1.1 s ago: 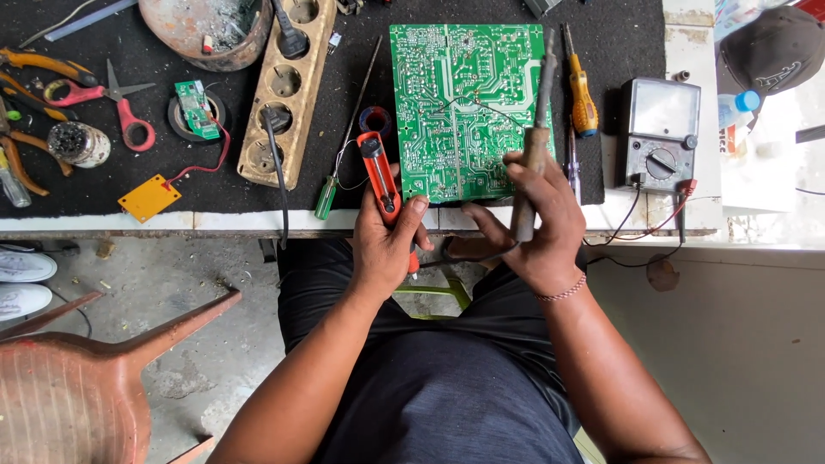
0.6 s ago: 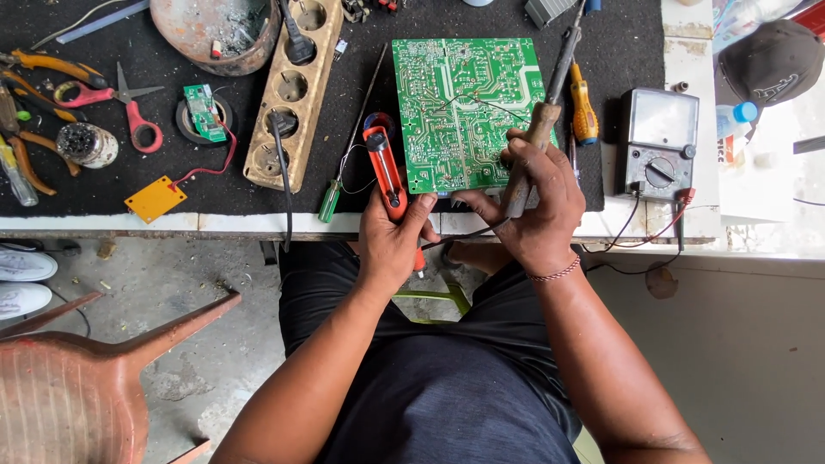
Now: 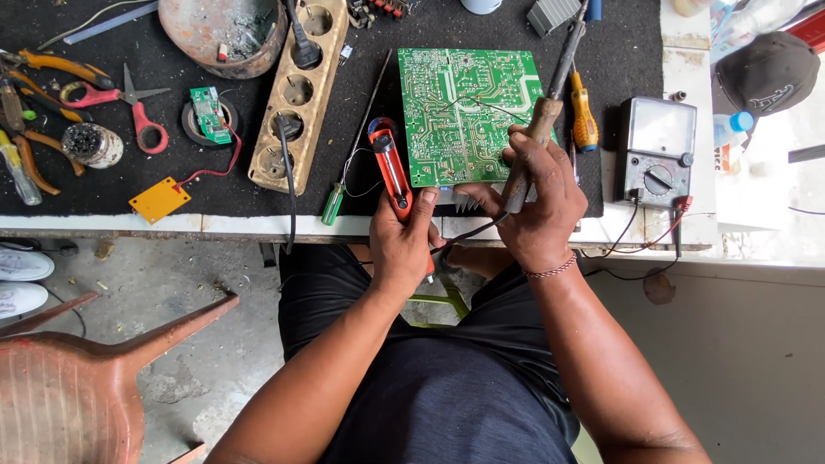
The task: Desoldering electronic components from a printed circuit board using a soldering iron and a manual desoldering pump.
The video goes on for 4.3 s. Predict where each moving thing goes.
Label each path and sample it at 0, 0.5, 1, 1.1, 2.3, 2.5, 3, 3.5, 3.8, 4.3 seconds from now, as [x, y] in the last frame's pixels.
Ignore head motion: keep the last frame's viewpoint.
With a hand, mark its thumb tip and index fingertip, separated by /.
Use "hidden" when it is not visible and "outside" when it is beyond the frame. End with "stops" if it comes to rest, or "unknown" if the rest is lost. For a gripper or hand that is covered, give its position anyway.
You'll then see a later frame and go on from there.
green printed circuit board: [472, 117] [473, 115] [479, 111] [480, 112] [478, 114] [478, 113] [477, 113] [476, 113] [488, 101] [479, 115]
wooden-handled soldering iron: [549, 106] [560, 96] [544, 103] [560, 103] [563, 109] [562, 106] [567, 100] [567, 101] [598, 79] [571, 110]
red desoldering pump: [401, 197] [401, 191] [405, 204] [406, 207] [401, 196] [401, 193] [401, 193] [402, 196] [396, 198] [356, 242]
finned aluminum heat sink: [441, 196] [444, 192] [453, 205] [452, 206] [442, 195] [440, 194] [440, 192] [439, 193] [434, 192] [394, 223]
left hand: [433, 192]/[425, 198] [441, 181]/[425, 196] [435, 188]/[433, 208] [437, 188]/[433, 206] [437, 199]/[422, 196] [437, 195]/[421, 192] [436, 197]/[421, 186] [437, 199]/[420, 186] [434, 205]/[417, 192] [402, 233]/[381, 222]
right hand: [460, 184]/[515, 139] [469, 175]/[529, 128] [460, 177]/[517, 128] [466, 174]/[528, 125] [476, 182]/[524, 140] [475, 180]/[522, 138] [477, 178]/[528, 133] [477, 178]/[534, 129] [495, 160]/[567, 105] [472, 188]/[538, 134]

